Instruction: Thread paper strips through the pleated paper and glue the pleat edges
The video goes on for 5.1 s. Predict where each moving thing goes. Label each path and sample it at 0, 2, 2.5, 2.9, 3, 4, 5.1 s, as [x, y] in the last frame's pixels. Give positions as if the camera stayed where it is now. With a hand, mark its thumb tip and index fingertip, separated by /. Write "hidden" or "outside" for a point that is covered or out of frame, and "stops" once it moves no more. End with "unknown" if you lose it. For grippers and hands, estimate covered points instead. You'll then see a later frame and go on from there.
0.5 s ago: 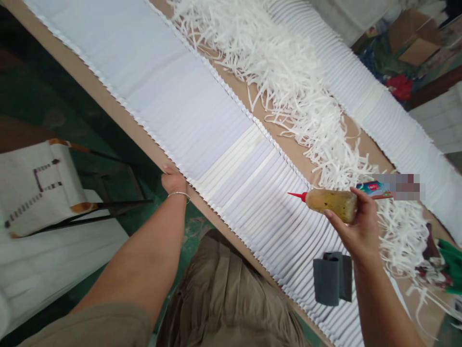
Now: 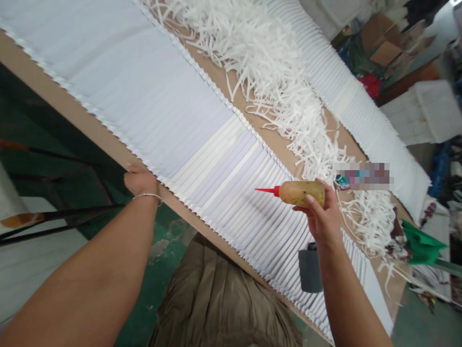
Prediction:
glue bottle with red nozzle: [299, 194] [297, 152] [294, 153] [289, 162] [287, 166] [250, 210] [291, 154]
right hand: [309, 199]/[318, 183] [301, 150]/[307, 149] [299, 152]/[306, 149] [293, 161]/[300, 157] [290, 164]/[297, 161] [251, 215]/[264, 199] [295, 150]/[303, 154]

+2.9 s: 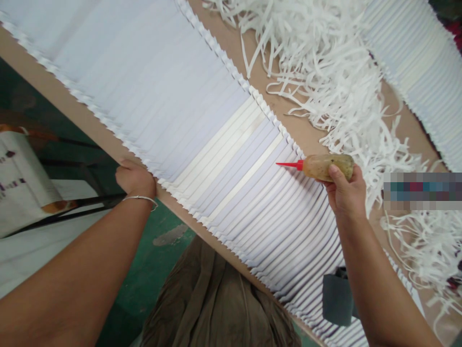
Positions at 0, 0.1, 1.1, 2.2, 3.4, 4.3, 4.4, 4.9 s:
glue bottle with red nozzle: [324, 167] [321, 172] [265, 227] [328, 154] [268, 219] [328, 154] [326, 149] [316, 155]
right hand: [332, 167]/[341, 161] [328, 172]/[337, 165] [266, 236]/[284, 214] [336, 151]/[347, 155] [269, 224]/[286, 212] [340, 150]/[343, 150] [337, 144]/[340, 146] [324, 151]/[330, 151]

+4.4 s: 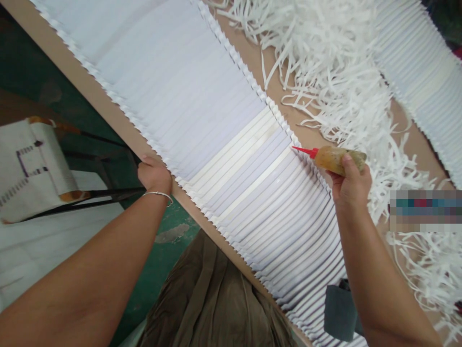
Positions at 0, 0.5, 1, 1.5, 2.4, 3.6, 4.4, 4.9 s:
glue bottle with red nozzle: [337, 160] [327, 165] [298, 195] [266, 220] [330, 153] [267, 210] [331, 156] [320, 150]
right hand: [348, 156]/[351, 158] [336, 162]/[341, 162] [304, 195]/[312, 192] [267, 224]/[281, 210] [337, 149]/[345, 150] [268, 215]/[283, 203] [339, 153]/[344, 153] [328, 145]/[332, 147]

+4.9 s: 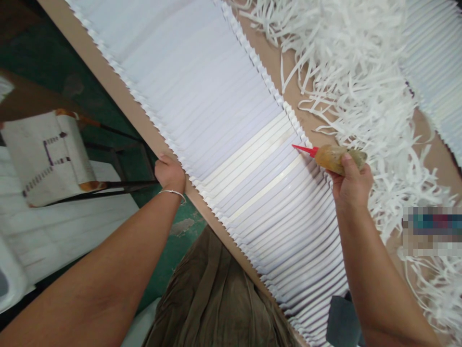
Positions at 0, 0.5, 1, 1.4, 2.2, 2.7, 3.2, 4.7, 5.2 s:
glue bottle with red nozzle: [336, 159] [306, 185] [274, 210] [272, 220] [336, 151] [312, 173] [275, 203] [322, 151] [286, 184]
right hand: [346, 155]/[349, 156] [314, 184]/[323, 181] [276, 214]/[291, 203] [262, 236]/[289, 215] [346, 146]/[352, 149] [318, 171]/[328, 169] [277, 206]/[292, 197] [329, 149]/[339, 150] [289, 186]/[302, 180]

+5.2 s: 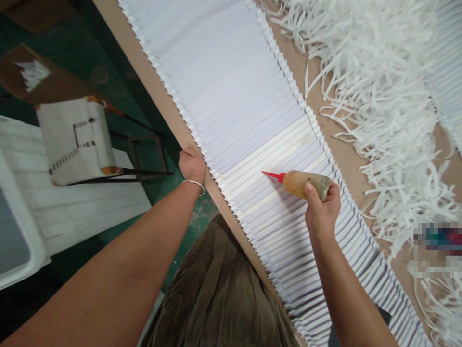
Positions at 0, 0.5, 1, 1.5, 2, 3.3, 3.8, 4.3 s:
glue bottle with red nozzle: [304, 184] [273, 203] [361, 154] [349, 144] [323, 162] [351, 154] [347, 138] [322, 154]
right hand: [308, 186]/[320, 182] [272, 209]/[290, 195] [368, 156]/[380, 156] [360, 138]/[366, 143] [330, 160]/[340, 160] [351, 156]/[371, 153] [358, 132]/[364, 138] [330, 151]/[338, 152]

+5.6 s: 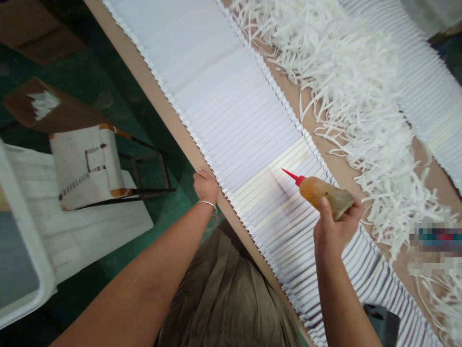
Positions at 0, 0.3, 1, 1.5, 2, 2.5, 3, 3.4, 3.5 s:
glue bottle with red nozzle: [323, 196] [341, 193] [340, 146] [327, 155] [306, 172] [278, 193] [315, 177] [337, 146] [336, 143]
left hand: [200, 170]/[206, 175] [190, 159]/[196, 165] [175, 134]/[179, 143] stops
right hand: [321, 202]/[343, 195] [355, 192]/[356, 189] [349, 141]/[354, 146] [333, 151]/[342, 151] [312, 169]/[321, 169] [279, 195]/[292, 187] [306, 182]/[337, 172] [346, 140]/[352, 144] [344, 138]/[349, 142]

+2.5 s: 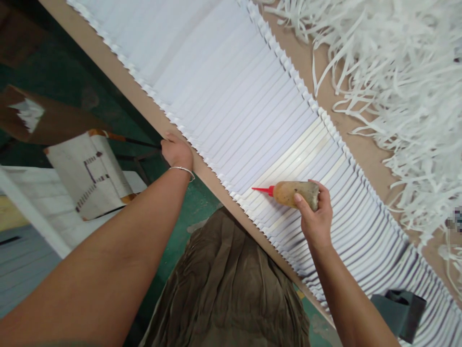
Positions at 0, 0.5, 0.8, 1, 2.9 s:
glue bottle with red nozzle: [293, 194] [342, 176] [369, 128] [366, 124] [358, 151]
right hand: [296, 198]/[310, 184] [330, 184]/[374, 169] [385, 120]/[390, 124] [380, 117]/[385, 120] [357, 154]/[386, 144]

